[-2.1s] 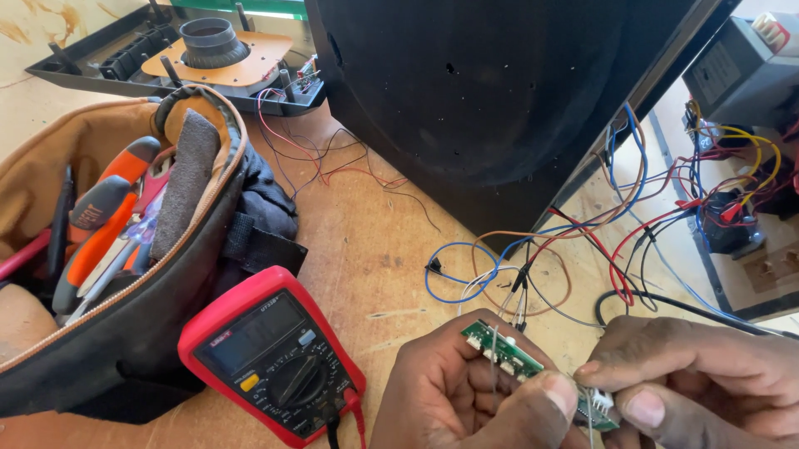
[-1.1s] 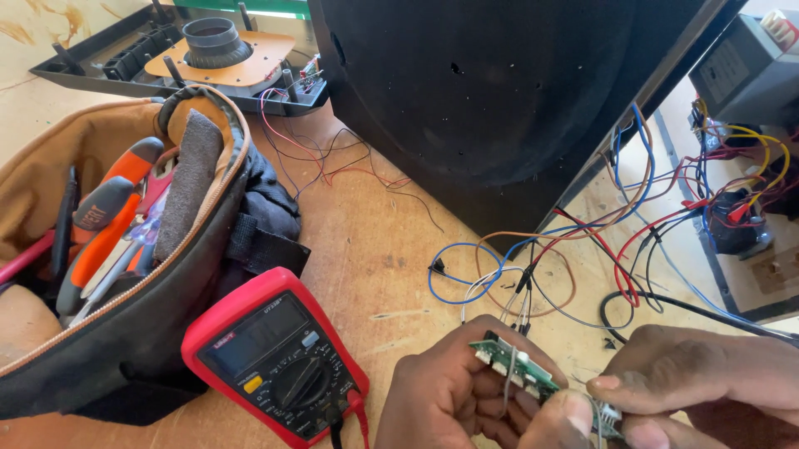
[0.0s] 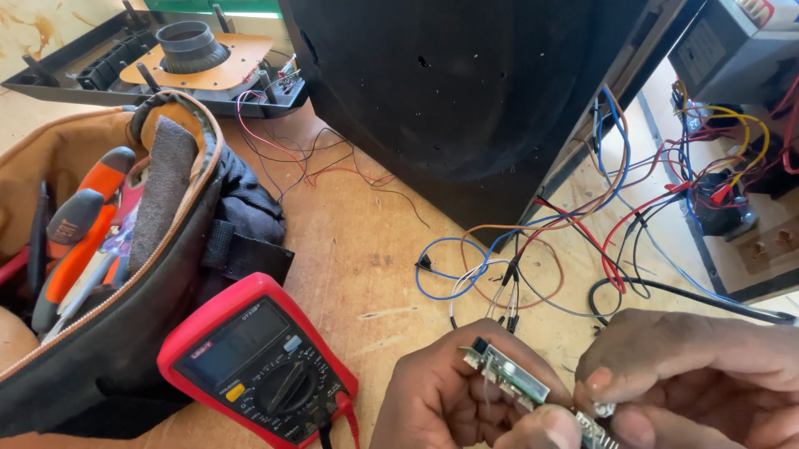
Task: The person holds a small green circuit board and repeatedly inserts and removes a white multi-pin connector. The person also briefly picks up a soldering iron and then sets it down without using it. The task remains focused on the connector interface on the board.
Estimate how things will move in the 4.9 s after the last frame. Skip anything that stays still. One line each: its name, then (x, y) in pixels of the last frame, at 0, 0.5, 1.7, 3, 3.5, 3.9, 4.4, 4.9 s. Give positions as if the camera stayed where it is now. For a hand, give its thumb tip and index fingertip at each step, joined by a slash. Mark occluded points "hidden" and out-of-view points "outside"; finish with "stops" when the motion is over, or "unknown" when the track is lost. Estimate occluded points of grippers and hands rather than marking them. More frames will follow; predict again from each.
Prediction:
small green circuit board: (534, 393) (541, 398) (533, 393) (529, 393) (529, 390) (529, 382) (515, 373) (411, 283)
white multi-pin connector: (603, 408) (617, 411) hidden hidden hidden (596, 390) (578, 361) (567, 341)
left hand: (575, 410)/(553, 398) (583, 415)/(567, 408) (568, 407)/(556, 408) (588, 402)/(582, 398) (582, 397)/(575, 393) (552, 395)/(545, 395) (538, 386)/(537, 378) (423, 287)/(440, 301)
right hand: (629, 405)/(599, 383) (626, 419)/(614, 385) (639, 422)/(575, 387) outside/(564, 403) (647, 430)/(597, 383) (627, 403)/(581, 357) (600, 392)/(577, 365) (615, 288)/(600, 275)

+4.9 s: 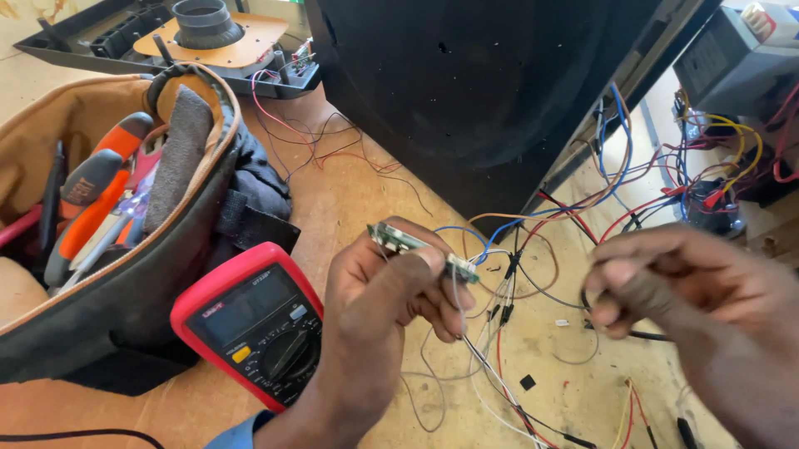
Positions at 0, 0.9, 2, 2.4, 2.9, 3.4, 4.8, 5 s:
small green circuit board: (422, 251) (474, 298) (531, 350) stops
white multi-pin connector: (562, 322) (612, 336) (598, 375) (596, 374) (586, 370) (585, 368) stops
left hand: (434, 255)/(448, 270) (489, 313)/(498, 307) (552, 364)/(547, 360) (547, 356)/(547, 354) (551, 357)/(548, 356) (550, 354)/(547, 359) (548, 345)/(543, 353) (548, 346)/(543, 354)
right hand: (611, 273)/(598, 261) (567, 330)/(547, 328) (626, 390)/(590, 356) (620, 391)/(590, 361) (615, 388)/(582, 353) (612, 386)/(579, 354) (604, 381)/(577, 355) (601, 383)/(575, 357)

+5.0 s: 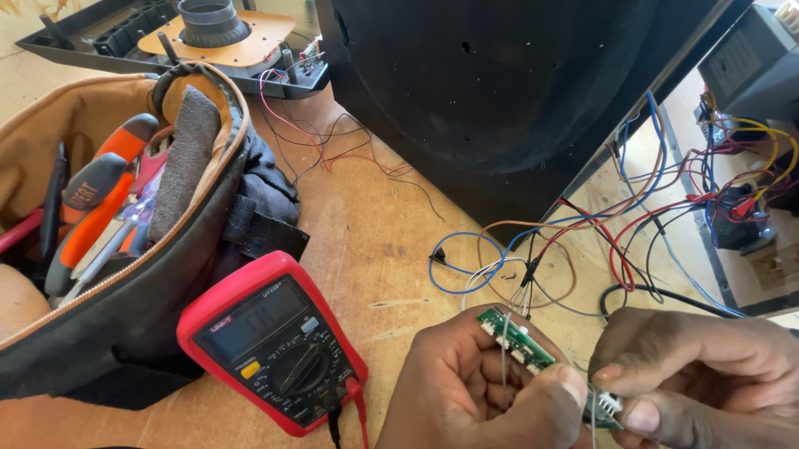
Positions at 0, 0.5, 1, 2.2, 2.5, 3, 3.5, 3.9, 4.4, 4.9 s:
small green circuit board: (548, 367) (546, 368) (536, 351) (543, 364) (543, 367) (541, 368) (536, 374) (538, 381) (541, 380) (547, 388)
white multi-pin connector: (609, 402) (603, 407) (599, 377) (609, 365) (610, 368) (607, 372) (603, 373) (605, 378) (607, 379) (616, 385)
left hand: (568, 367)/(562, 376) (573, 368)/(566, 376) (567, 359)/(558, 365) (611, 383)/(593, 339) (611, 390)/(591, 343) (608, 392)/(591, 349) (607, 399)/(582, 357) (608, 399)/(582, 356) (611, 405)/(587, 356) (615, 415)/(601, 350)
right hand: (628, 412)/(599, 381) (623, 419)/(600, 387) (607, 420)/(598, 357) (628, 402)/(602, 344) (634, 411)/(603, 351) (627, 410)/(600, 356) (622, 411)/(595, 361) (625, 415)/(600, 360) (621, 415)/(601, 352) (627, 417)/(614, 352)

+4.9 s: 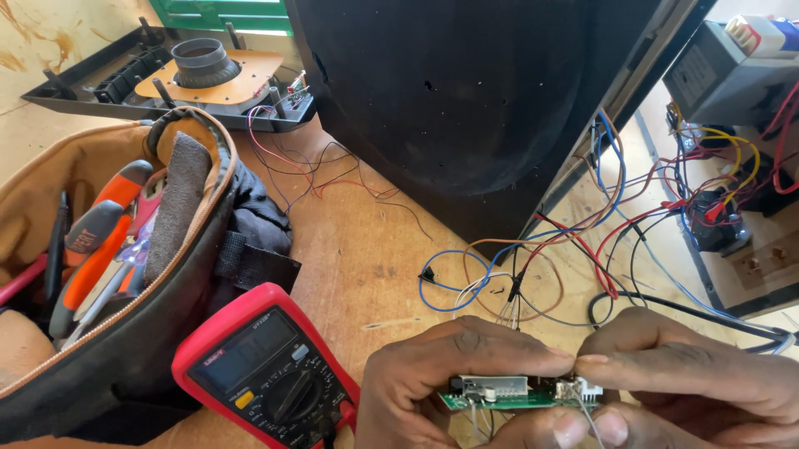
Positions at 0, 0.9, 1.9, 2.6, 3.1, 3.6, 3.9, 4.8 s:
small green circuit board: (521, 397) (525, 389) (532, 401) (537, 402) (535, 398) (532, 394) (533, 396) (523, 394)
left hand: (575, 420)/(562, 358) (579, 416)/(558, 375) (589, 424)/(561, 391) (592, 423)/(564, 391) (588, 419)/(563, 388) (588, 416)/(564, 390) (585, 418)/(562, 390) (576, 417)/(552, 386)
right hand: (603, 421)/(585, 358) (627, 395)/(584, 366) (633, 404)/(587, 379) (632, 405)/(585, 383) (627, 405)/(582, 381) (628, 403)/(582, 382) (629, 403)/(583, 387) (617, 430)/(579, 381)

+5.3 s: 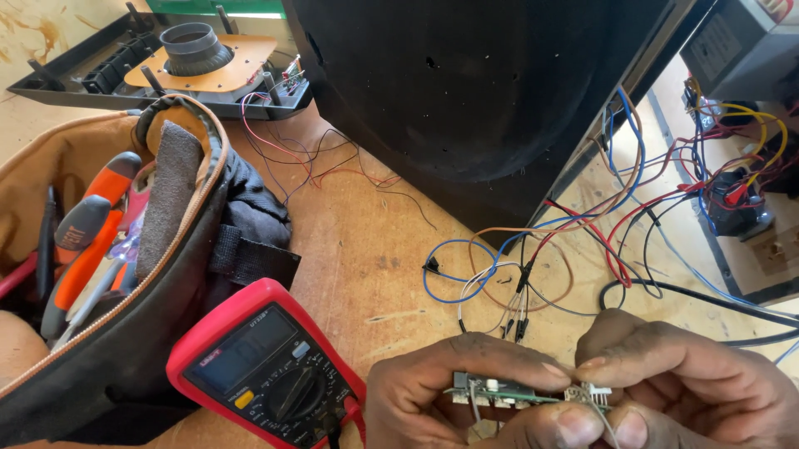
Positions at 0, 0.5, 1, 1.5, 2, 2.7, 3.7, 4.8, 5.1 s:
small green circuit board: (527, 394) (528, 393) (528, 385) (532, 388) (548, 409) (549, 419) (532, 416) (539, 416) (531, 419)
white multi-pin connector: (599, 392) (597, 389) (595, 381) (599, 378) (624, 408) (615, 337) (627, 378) hidden hidden
left hand: (587, 421)/(559, 379) (587, 416)/(557, 379) (592, 405)/(574, 351) (593, 406)/(579, 351) (611, 432)/(588, 385) (602, 431)/(614, 420) (589, 420)/(578, 440) (587, 424)/(567, 430) (566, 439)/outside
right hand: (619, 427)/(590, 370) (616, 423)/(586, 368) (618, 414)/(592, 353) (645, 404)/(587, 362) (650, 412)/(611, 395) (645, 353)/(623, 333) (586, 397)/(598, 411) (613, 409)/(601, 404) (605, 406)/(601, 407)

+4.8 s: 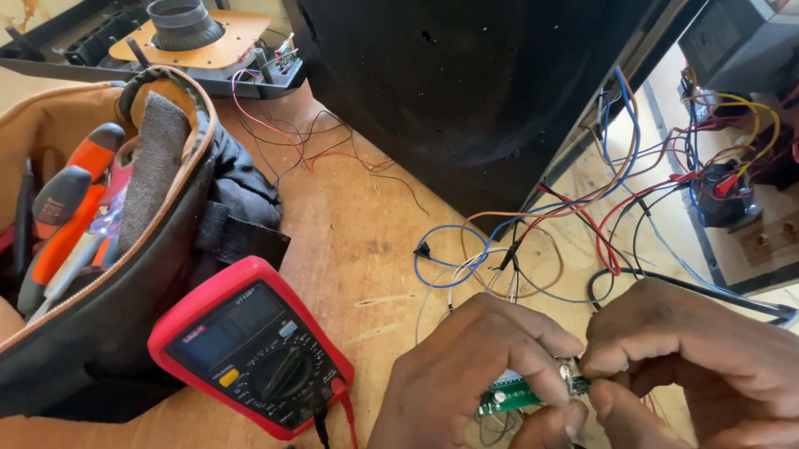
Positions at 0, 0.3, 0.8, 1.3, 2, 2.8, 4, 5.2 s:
small green circuit board: (531, 392) (522, 394) (519, 395) (511, 401) (501, 362) (503, 347) (528, 383) (531, 393)
white multi-pin connector: hidden hidden hidden hidden hidden (590, 311) (595, 376) (596, 385)
left hand: (579, 395)/(559, 402) (558, 410)/(548, 430) (571, 400)/(548, 433) (564, 402)/(547, 440) (561, 378)/(526, 369) (544, 367)/(518, 342) (595, 407)/(537, 379) (595, 414)/(536, 391)
right hand: (603, 386)/(591, 382) (595, 385)/(591, 384) (580, 381)/(601, 404) (575, 386)/(581, 399) (593, 381)/(576, 350) (609, 332)/(581, 295) (626, 383)/(572, 356) (630, 394)/(572, 365)

